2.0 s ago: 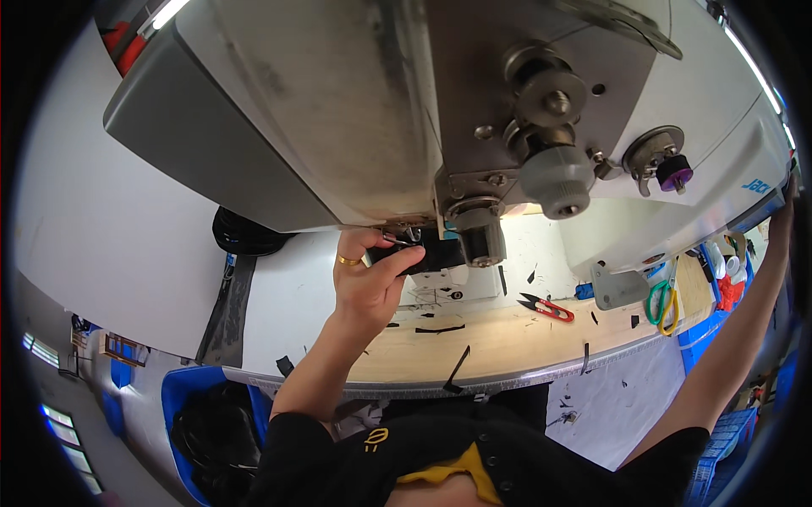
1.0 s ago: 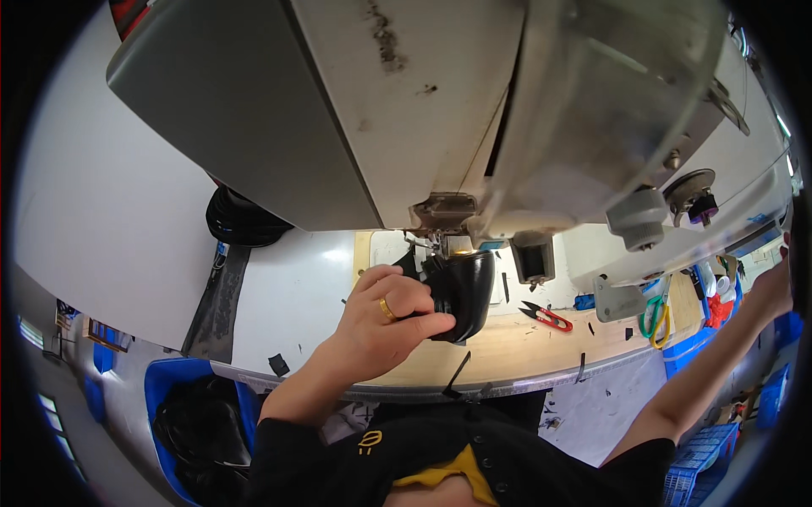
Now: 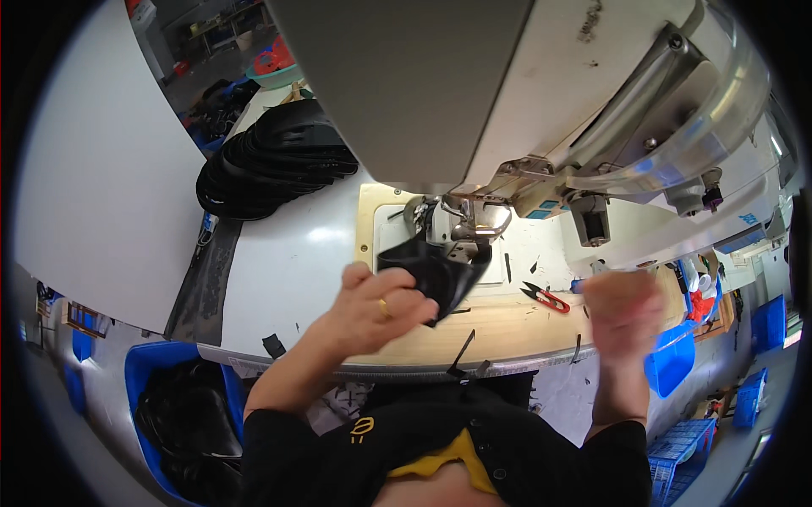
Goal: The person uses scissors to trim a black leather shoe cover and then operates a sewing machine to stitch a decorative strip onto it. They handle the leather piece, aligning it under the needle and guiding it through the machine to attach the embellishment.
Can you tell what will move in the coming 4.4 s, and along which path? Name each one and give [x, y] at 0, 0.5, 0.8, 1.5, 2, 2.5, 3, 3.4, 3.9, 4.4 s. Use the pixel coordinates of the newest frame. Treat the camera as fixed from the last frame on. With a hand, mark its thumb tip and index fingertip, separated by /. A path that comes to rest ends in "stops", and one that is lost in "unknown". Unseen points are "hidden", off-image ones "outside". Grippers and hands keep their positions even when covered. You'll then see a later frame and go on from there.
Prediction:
black leather shoe upper with flower ornaments: [435, 273] [447, 287] [448, 278] [480, 246] [481, 250] [482, 252] [483, 253] [483, 251] [482, 239] [479, 234]
left hand: [413, 309]/[434, 304] [431, 322]/[442, 331] [419, 315]/[432, 321] [442, 268]/[469, 255] [439, 270]/[465, 260] [445, 272]/[468, 260] [455, 266]/[471, 260] [447, 269]/[467, 258] [450, 259]/[468, 249] [444, 253]/[465, 244]
right hand: [620, 298]/[600, 319] [479, 273]/[449, 257] [512, 262]/[501, 252] [500, 265]/[490, 230] [511, 265]/[490, 237] [508, 250]/[494, 235] [506, 250]/[497, 236] [508, 245]/[491, 226] [515, 235]/[498, 218] [525, 234]/[500, 211]

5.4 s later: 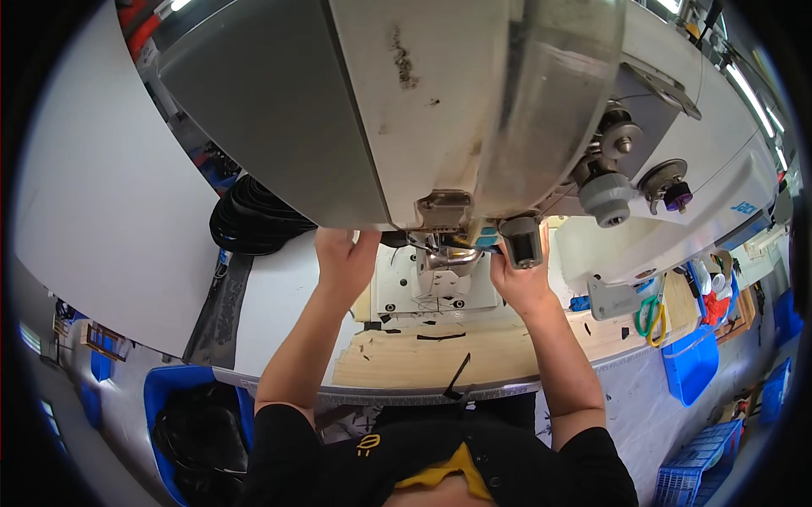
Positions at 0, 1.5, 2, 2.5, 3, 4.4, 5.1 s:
black leather shoe upper with flower ornaments: [403, 238] [449, 336] [466, 346] [469, 342] [463, 328] [362, 327] [370, 324]
left hand: [384, 220]/[383, 212] [478, 400]/[475, 385] [483, 396]/[486, 384] [486, 381]/[488, 368] [495, 347]/[500, 339] [357, 394]/[367, 391] [388, 393]/[390, 390]
right hand: [499, 250]/[487, 230] [485, 354]/[473, 355] [510, 340]/[494, 340] [518, 327]/[499, 331] [520, 325]/[508, 323] [410, 358]/[404, 320] [434, 328]/[433, 316]

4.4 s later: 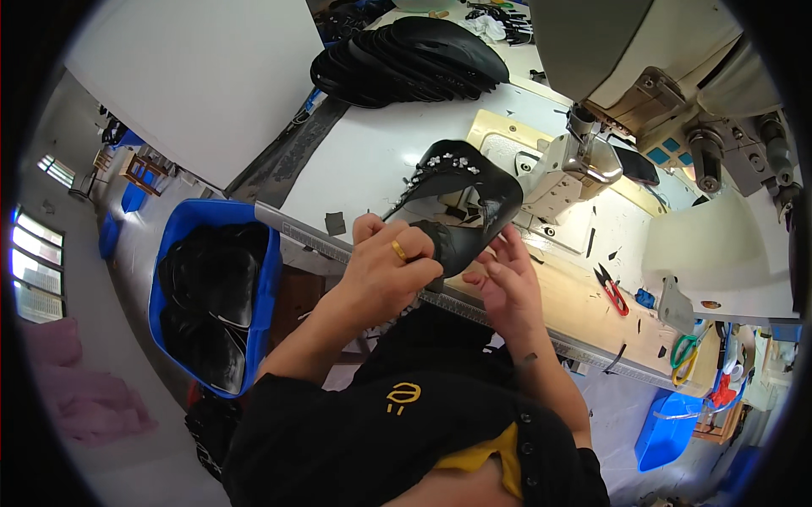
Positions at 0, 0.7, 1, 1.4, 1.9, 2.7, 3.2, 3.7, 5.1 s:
black leather shoe upper with flower ornaments: [457, 205] [457, 211] [470, 219] [503, 218] [505, 229] [469, 204] [446, 215] [427, 210] [438, 229]
red thread snips: [612, 290] [612, 290] [612, 290] [612, 290] [612, 290] [612, 290] [612, 290] [612, 290] [539, 277]
left hand: [417, 275]/[432, 274] [439, 291]/[447, 287] [466, 296]/[471, 283] [455, 220]/[458, 222] [501, 251]/[509, 231] [388, 233]/[387, 223] [419, 255]/[413, 222] [362, 206]/[385, 193] [455, 229]/[469, 222]
right hand: [491, 259]/[496, 221] [519, 244]/[521, 233] [543, 245]/[537, 236] [521, 257]/[511, 252] [529, 274]/[524, 273] [463, 299]/[460, 289] [457, 294]/[460, 281] [492, 231]/[510, 205] [521, 280]/[530, 256]

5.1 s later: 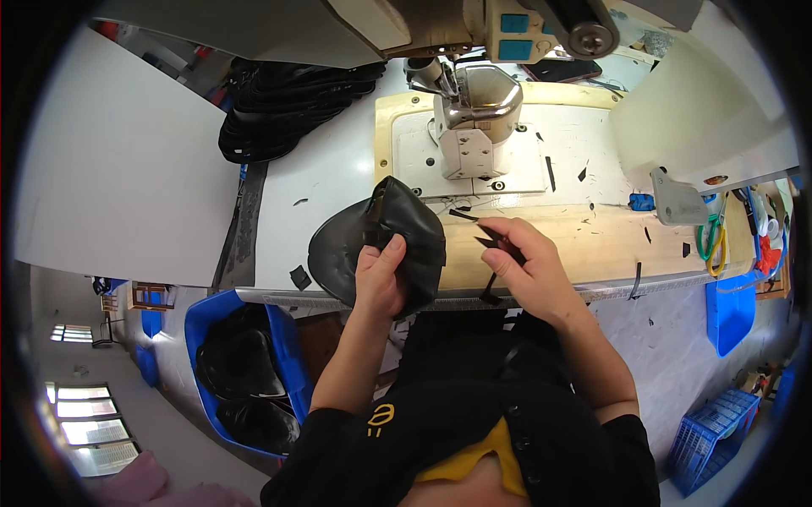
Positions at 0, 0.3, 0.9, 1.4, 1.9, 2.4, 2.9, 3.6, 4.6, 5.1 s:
black leather shoe upper with flower ornaments: [381, 243] [377, 249] [378, 242] [345, 240] [382, 247] [387, 242] [389, 241] [386, 245] [356, 255] [378, 253]
red thread snips: [501, 243] [461, 249] [460, 258] [429, 259] [478, 239] [472, 225] [472, 227] [477, 221] [434, 248] [481, 221]
left hand: [396, 236]/[408, 221] [389, 239]/[405, 221] [388, 240]/[379, 219] [397, 249]/[390, 239] [442, 230]/[443, 228] [459, 225]/[457, 223] [452, 219]/[454, 221] [462, 227]/[461, 225] [406, 242]/[405, 241] [441, 232]/[439, 234]
right hand: [486, 254]/[484, 225] [462, 256]/[457, 230] [435, 269]/[436, 254] [415, 262]/[407, 245] [472, 257]/[477, 224] [483, 243]/[486, 221] [486, 244]/[489, 236] [485, 233]/[496, 226] [423, 249]/[429, 250] [471, 230]/[475, 213]

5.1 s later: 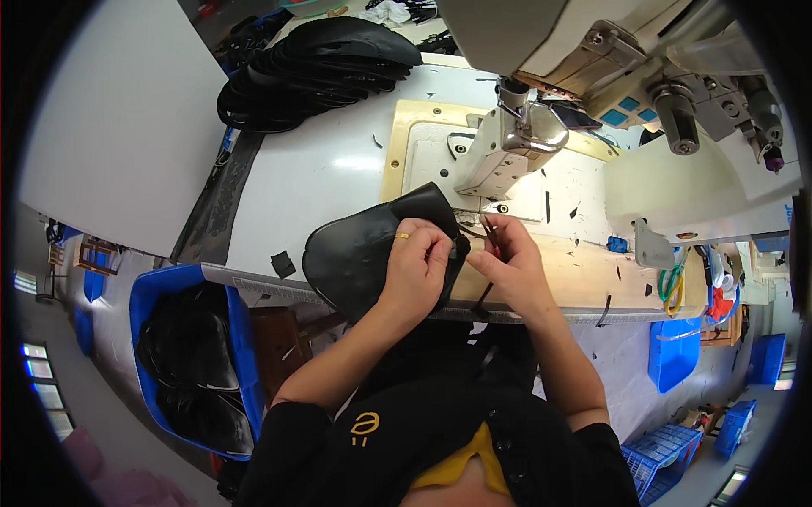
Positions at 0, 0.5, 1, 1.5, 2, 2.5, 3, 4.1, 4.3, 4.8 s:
black leather shoe upper with flower ornaments: [378, 251] [387, 251] [388, 249] [385, 249] [374, 251] [392, 254] stops
red thread snips: [491, 237] [483, 240] [480, 241] [488, 238] [464, 257] [497, 246] [487, 246] [483, 247] [483, 250] [504, 248]
left hand: [446, 241]/[443, 243] [460, 246]/[457, 244] [467, 248]/[462, 246] [453, 254]/[452, 250] [430, 254]/[427, 252] [457, 257]/[453, 256] stops
right hand: [475, 244]/[481, 229] [487, 251]/[494, 232] [487, 251]/[497, 242] [462, 249]/[462, 239] [448, 254]/[447, 249] [484, 249]/[489, 242] [490, 259]/[501, 250] [487, 257]/[499, 252] [492, 260]/[502, 255] [478, 253]/[487, 243]

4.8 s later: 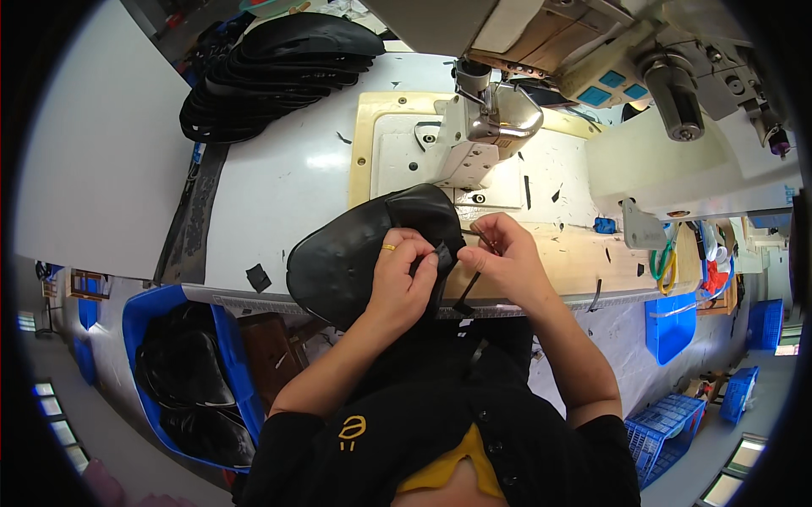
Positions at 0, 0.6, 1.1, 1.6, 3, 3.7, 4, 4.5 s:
black leather shoe upper with flower ornaments: [369, 255] [368, 249] [388, 239] [380, 239] [390, 261] stops
red thread snips: [485, 241] [477, 250] [489, 250] [460, 265] [471, 268] [470, 273] [472, 272] [462, 270]
left hand: [431, 256]/[429, 253] [418, 255]/[409, 262] [435, 248]/[423, 250] [414, 246]/[404, 246] [453, 278]/[450, 273] [453, 268]/[448, 264] [442, 258]/[440, 262] [445, 259]/[441, 261]
right hand: [457, 249]/[466, 236] [462, 256]/[460, 257] [482, 265]/[490, 232] [429, 279]/[437, 251] [478, 277]/[491, 272] [485, 291]/[487, 286] [474, 282]/[487, 282] [472, 283]/[479, 284]

